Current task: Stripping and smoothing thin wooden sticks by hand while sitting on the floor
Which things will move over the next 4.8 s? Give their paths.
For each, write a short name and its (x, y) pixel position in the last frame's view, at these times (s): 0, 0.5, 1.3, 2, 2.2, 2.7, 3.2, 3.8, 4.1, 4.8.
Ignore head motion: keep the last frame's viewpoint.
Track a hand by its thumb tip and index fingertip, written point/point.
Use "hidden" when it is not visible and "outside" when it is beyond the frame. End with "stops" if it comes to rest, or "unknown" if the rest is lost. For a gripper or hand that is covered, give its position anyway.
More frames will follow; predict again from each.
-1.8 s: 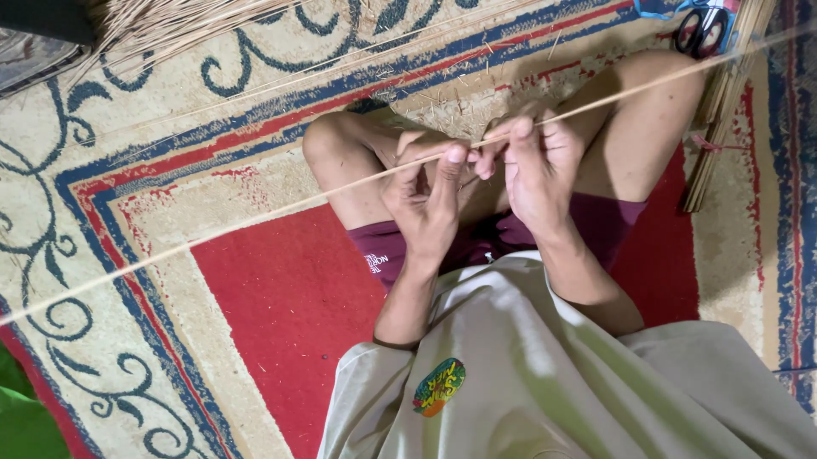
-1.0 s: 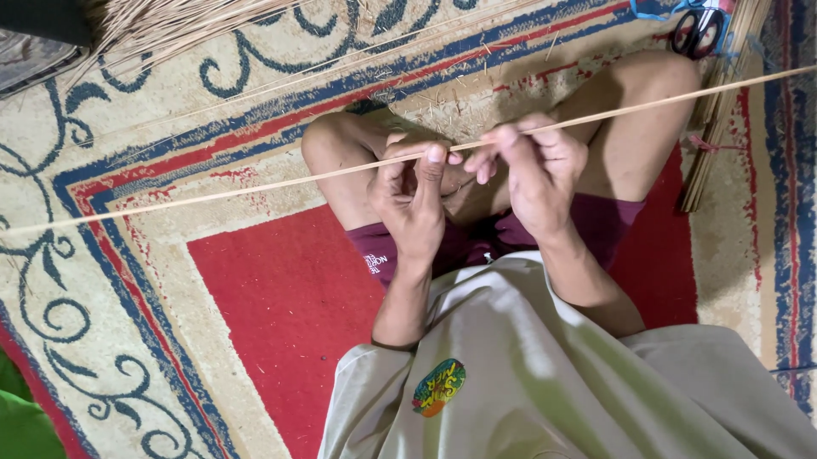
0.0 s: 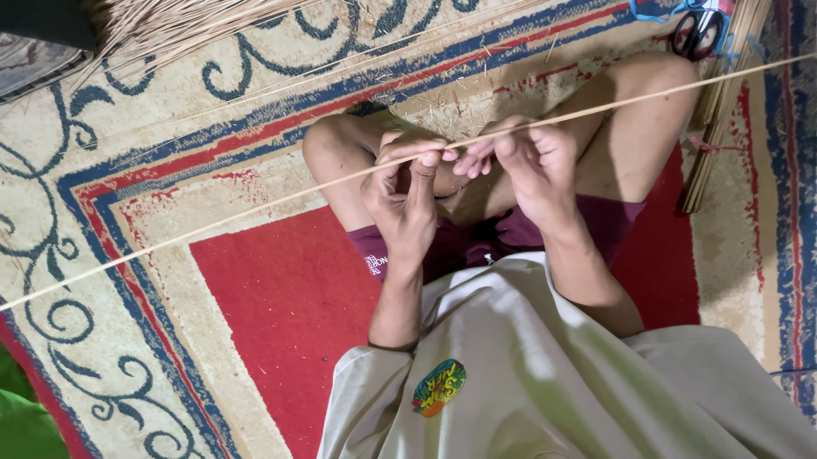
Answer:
long thin wooden stick: (419, 156) (417, 146) (411, 136) (411, 138) (411, 137) (403, 127) (401, 128) (411, 148) (407, 139) (419, 149)
left hand: (437, 146)/(444, 146) (415, 141)/(422, 137) (374, 141)/(385, 146) (402, 129)/(414, 129) (398, 129)/(409, 132) (352, 138)/(363, 137) (349, 140)/(364, 144) (402, 131)/(414, 138) (388, 129)/(400, 133) (441, 136)/(459, 134)
right hand: (497, 139)/(468, 154) (508, 121)/(475, 117) (510, 138)/(541, 29) (496, 130)/(484, 153) (511, 126)/(498, 149) (540, 88)/(527, 105) (477, 126)/(507, 47) (490, 124)/(465, 133) (490, 125)/(484, 116) (505, 119)/(497, 120)

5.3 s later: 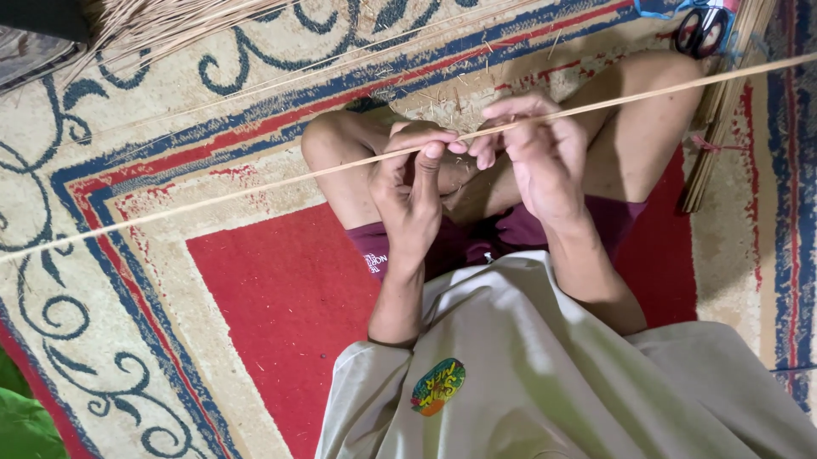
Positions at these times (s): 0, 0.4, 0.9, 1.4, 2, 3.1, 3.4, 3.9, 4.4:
long thin wooden stick: (415, 149) (425, 180) (426, 184) (419, 153) (418, 161) (422, 166) (422, 165) (415, 162) (415, 160)
left hand: (437, 139)/(455, 137) (474, 159)/(492, 152) (480, 160)/(495, 153) (447, 138)/(452, 137) (462, 147)/(465, 154) (463, 153)/(466, 157) (453, 155)/(455, 156) (441, 148)/(449, 151) (436, 147)/(443, 153)
right hand: (510, 130)/(486, 116) (520, 110)/(507, 127) (509, 116)/(500, 132) (513, 130)/(489, 125) (513, 133)/(499, 138) (498, 140)/(500, 141) (562, 123)/(498, 154) (511, 138)/(497, 134) (504, 140)/(500, 129)

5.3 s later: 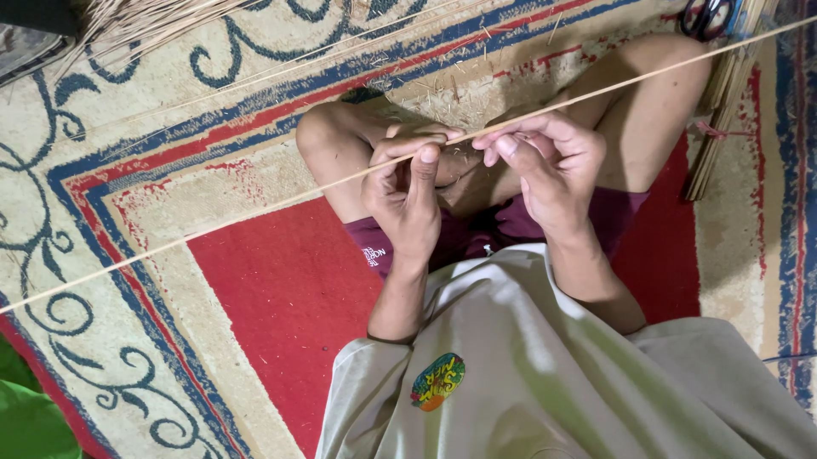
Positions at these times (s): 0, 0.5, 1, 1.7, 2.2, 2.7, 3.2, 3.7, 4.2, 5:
long thin wooden stick: (411, 156) (405, 178) (400, 188) (402, 195) (402, 178) (408, 162) (407, 168) (408, 164) (410, 159) (401, 135)
left hand: (436, 141)/(445, 144) (448, 158)/(454, 152) (455, 158)/(461, 153) (464, 157)/(470, 149) (450, 156)/(458, 147) (437, 149)/(447, 145) (455, 150)/(457, 149) (447, 149)/(449, 148) (445, 141)/(448, 143) (396, 131)/(403, 133)
right hand: (498, 144)/(492, 138) (507, 131)/(499, 126) (506, 125)/(501, 126) (512, 126)/(515, 128) (498, 146)/(497, 146) (487, 143)/(486, 108) (495, 140)/(497, 131) (464, 167)/(483, 133) (490, 144)/(483, 145) (497, 145)/(482, 50)

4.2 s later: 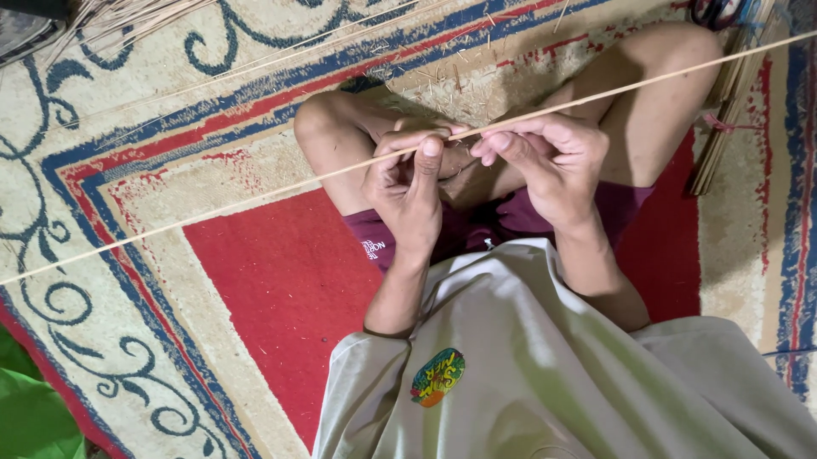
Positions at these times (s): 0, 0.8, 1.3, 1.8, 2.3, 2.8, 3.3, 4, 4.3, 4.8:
long thin wooden stick: (408, 150) (399, 125) (401, 128) (392, 137) (401, 141) (400, 154) (382, 139) (375, 140) (364, 135) (370, 144)
left hand: (445, 132)/(447, 133) (393, 121)/(401, 122) (407, 121)/(402, 120) (424, 119)/(409, 121) (404, 130)/(398, 132) (436, 139)/(426, 141) (388, 129)/(384, 131) (436, 121)/(409, 120) (405, 118)/(388, 120) (441, 125)/(418, 122)
right hand: (491, 135)/(485, 136) (499, 136)/(485, 36) (533, 94)/(498, 70) (480, 129)/(467, 132) (488, 125)/(483, 116) (532, 106)/(512, 111) (489, 113)/(472, 128) (490, 111)/(477, 107) (502, 130)/(493, 87) (524, 108)/(500, 104)

